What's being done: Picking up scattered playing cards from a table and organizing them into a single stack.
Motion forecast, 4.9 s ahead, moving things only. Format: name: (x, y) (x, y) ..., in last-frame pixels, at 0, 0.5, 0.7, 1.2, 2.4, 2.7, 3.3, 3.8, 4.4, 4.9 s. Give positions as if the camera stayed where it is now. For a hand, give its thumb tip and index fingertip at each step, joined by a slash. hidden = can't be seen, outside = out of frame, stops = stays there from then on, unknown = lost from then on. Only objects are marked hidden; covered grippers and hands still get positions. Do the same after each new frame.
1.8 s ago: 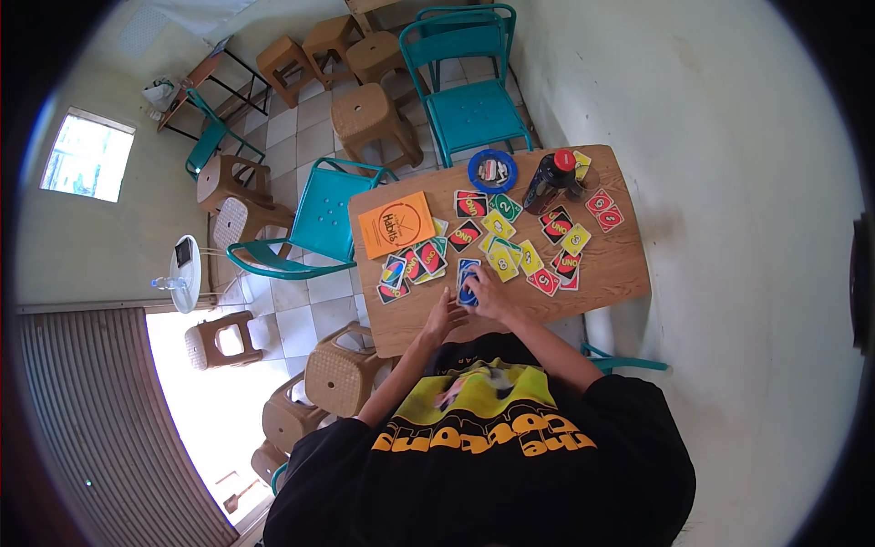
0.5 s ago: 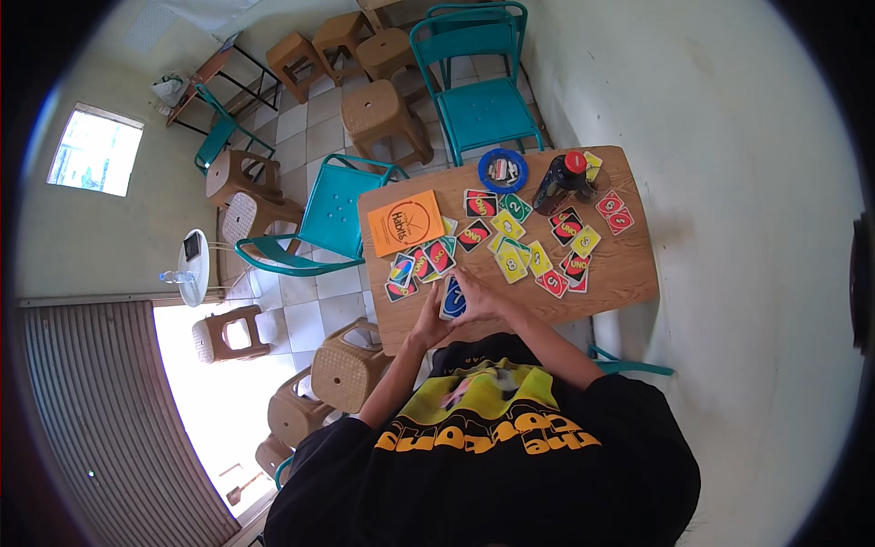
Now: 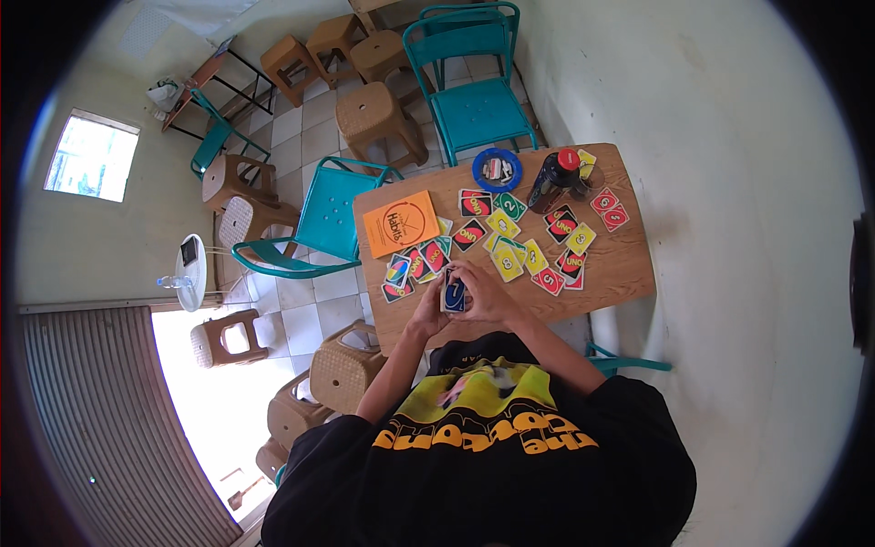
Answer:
stack of UNO cards: (454, 293) (457, 295) (456, 296) (455, 294) (472, 273) stops
yellow UNO number card: (507, 261) (507, 261) (507, 261) (507, 261) (507, 261) (513, 262) (446, 294) (444, 302) (452, 296) hidden
blue 8 UNO card: hidden hidden hidden hidden hidden hidden (506, 257) (506, 265) (462, 281) (460, 294)
left hand: (439, 274)/(460, 278) (447, 288)/(462, 283) (448, 290)/(463, 284) (445, 288)/(460, 286) (441, 301)/(447, 303) (444, 298)/(451, 299) (442, 284)/(456, 278) (440, 293)/(454, 288) (431, 273)/(462, 269) (442, 270)/(468, 275)
right hand: (456, 316)/(454, 277) (457, 317)/(456, 284) (460, 316)/(458, 285) (461, 317)/(457, 285) (512, 265)/(526, 253) (517, 261)/(526, 259) (492, 268)/(503, 262) (509, 265)/(520, 259) (468, 278)/(475, 276) (461, 316)/(457, 293)

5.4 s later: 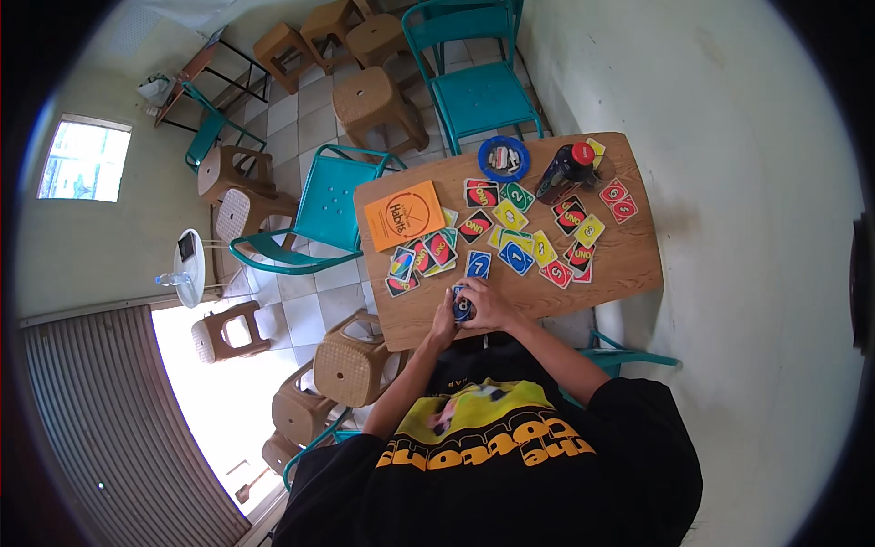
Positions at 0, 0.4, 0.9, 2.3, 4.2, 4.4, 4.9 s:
stack of UNO cards: (477, 267) (477, 267) (477, 273) (422, 301) (476, 275) (476, 264) (473, 264)
blue 8 UNO card: (463, 305) (480, 267) (475, 274) (418, 305) (474, 275) (476, 265) (474, 264)
left hand: (445, 287)/(467, 294) (429, 287)/(453, 293) (399, 297)/(421, 299) (417, 277)/(429, 280) (445, 281)/(446, 287) (439, 291)/(440, 297) (450, 294)/(449, 296)
right hand: (461, 324)/(461, 301) (478, 284)/(481, 263) (475, 286)/(484, 247) (423, 320)/(422, 286) (474, 293)/(478, 272) (481, 283)/(480, 261) (506, 261)/(519, 246)

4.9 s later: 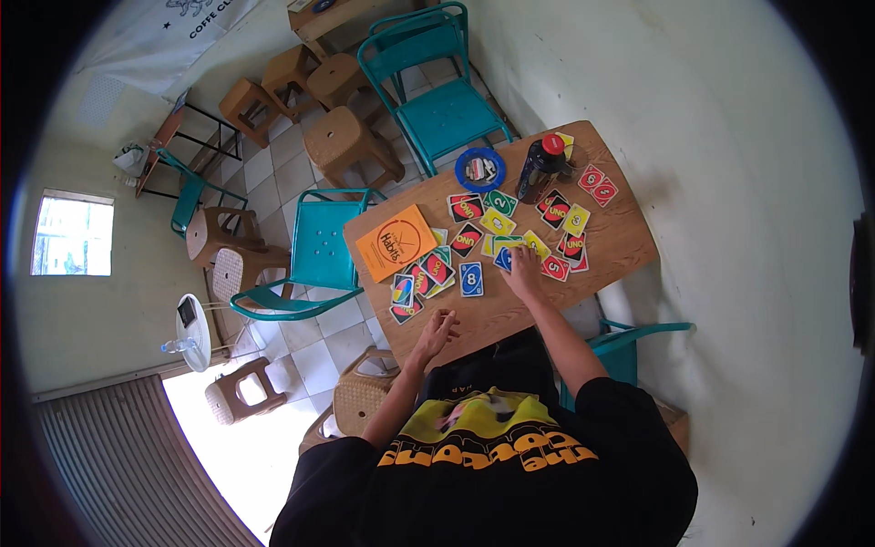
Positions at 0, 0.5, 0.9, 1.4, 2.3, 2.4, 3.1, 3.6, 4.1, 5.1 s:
blue 1 UNO card: (507, 260) (487, 274) (455, 296) (448, 312) (462, 294) (464, 285) (456, 282) (463, 278) stops
yellow 1 UNO card: (509, 245) (509, 245) (509, 245) (509, 245) (509, 245) (509, 245) (509, 245) (511, 249) (483, 288) (442, 310)
left hand: (452, 312)/(452, 315) (455, 299)/(457, 299) (444, 290)/(455, 286) (437, 288)/(464, 289) (437, 293)/(461, 302) (433, 296)/(457, 305) (423, 307)/(445, 315) (428, 302)/(450, 312) (451, 295)/(466, 298) (423, 298)/(454, 294)
right hand: (500, 269)/(509, 251) (489, 276)/(495, 273) (460, 295)/(461, 295) (459, 329)/(453, 304) (469, 309)/(468, 286) (472, 302)/(470, 278) (468, 297)/(465, 276) (513, 262)/(516, 244) (482, 280)/(487, 281) (521, 260)/(530, 258)

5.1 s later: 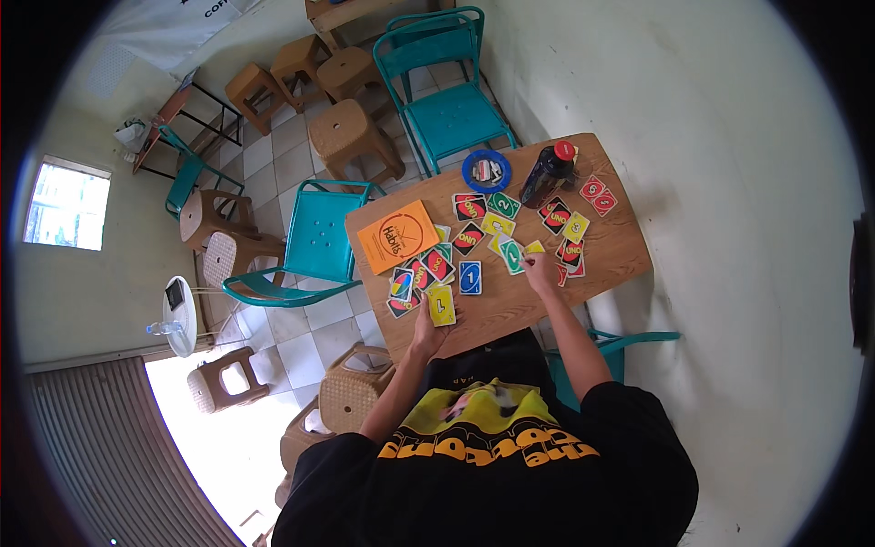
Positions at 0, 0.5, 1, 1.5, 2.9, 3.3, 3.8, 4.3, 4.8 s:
green 1 UNO card: (513, 256) (466, 292) (461, 303) (468, 294) (470, 277) stops
yellow 5 UNO card: (535, 249) (535, 249) (535, 249) (535, 249) (536, 254) (517, 259) (437, 305) (420, 321) (428, 319)
yellow 0 UNO card: (498, 243) (498, 243) (498, 243) (498, 243) (498, 243) (498, 243) (498, 243) (502, 247) (499, 262)
left hand: (422, 293)/(454, 291) (440, 280)/(472, 279) (443, 286)/(469, 287) (444, 292)/(468, 301) (430, 299)/(452, 307) (438, 297)/(454, 300) (439, 296)/(449, 287) (423, 307)/(433, 297) (431, 305)/(443, 296)
right hand: (521, 262)/(529, 262) (471, 303)/(483, 299) (464, 323)/(463, 300) (470, 313)/(468, 290) (530, 266)/(546, 248) (516, 261)/(520, 259) (478, 269)/(480, 260) (503, 258)/(512, 231) (500, 260)/(518, 246)

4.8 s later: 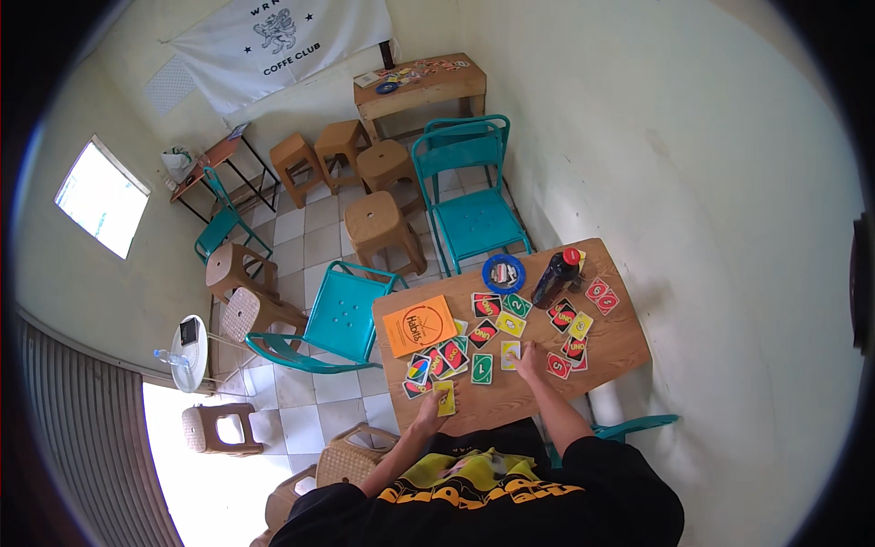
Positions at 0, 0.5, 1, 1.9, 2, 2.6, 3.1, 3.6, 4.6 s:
yellow 0 UNO card: (510, 356) (514, 359) (469, 395) (471, 392) (466, 391) (485, 369) stops
red 5 UNO card: (558, 365) (558, 365) (558, 365) (558, 365) (558, 365) (558, 365) (558, 365) (556, 362) (510, 383)
left hand: (445, 389)/(456, 383) (437, 380)/(462, 383) (451, 371)/(480, 379) (458, 373)/(478, 382) (454, 373)/(472, 384) (453, 384)/(464, 394) (446, 389)/(458, 400) (449, 388)/(462, 398) (489, 374)/(503, 375)
right hand: (511, 356)/(528, 343) (517, 354)/(524, 354) (473, 389)/(478, 375) (471, 412)/(473, 388) (471, 411)/(472, 388) (485, 388)/(486, 368) (484, 387)/(483, 365) (550, 372)/(556, 355) (528, 363)/(529, 364)

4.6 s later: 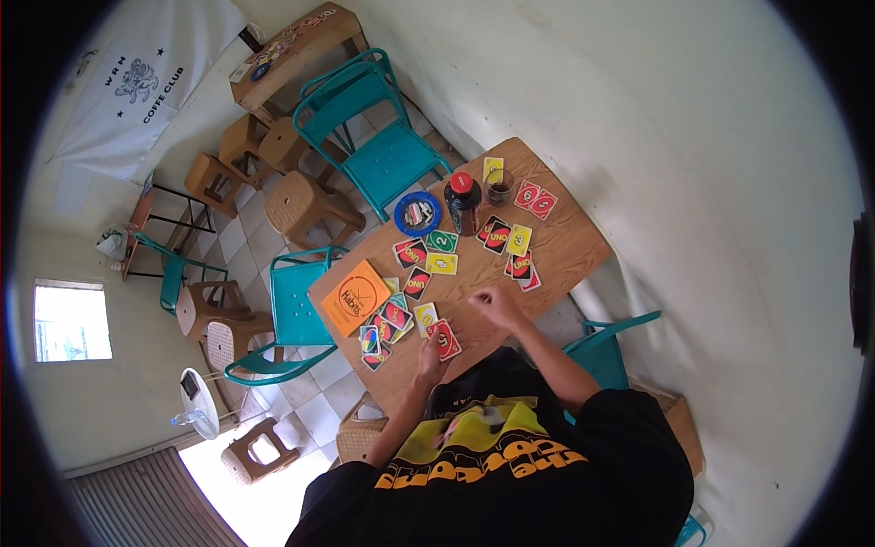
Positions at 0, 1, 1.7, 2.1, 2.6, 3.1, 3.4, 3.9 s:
yellow 3 UNO card: (518, 241) (520, 236) (433, 352) (422, 359) (426, 365) (430, 320) stops
left hand: (433, 325)/(450, 320) (410, 334)/(442, 332) (412, 329)/(443, 328) (406, 338)/(434, 337) (415, 344)/(437, 345) (409, 351)/(425, 353) (407, 356)/(423, 358) (403, 357)/(419, 357)
right hand: (471, 300)/(474, 298) (525, 234)/(526, 238) (443, 356)/(436, 328) (431, 376)/(422, 350) (436, 378)/(428, 354) (442, 334)/(432, 310) stops

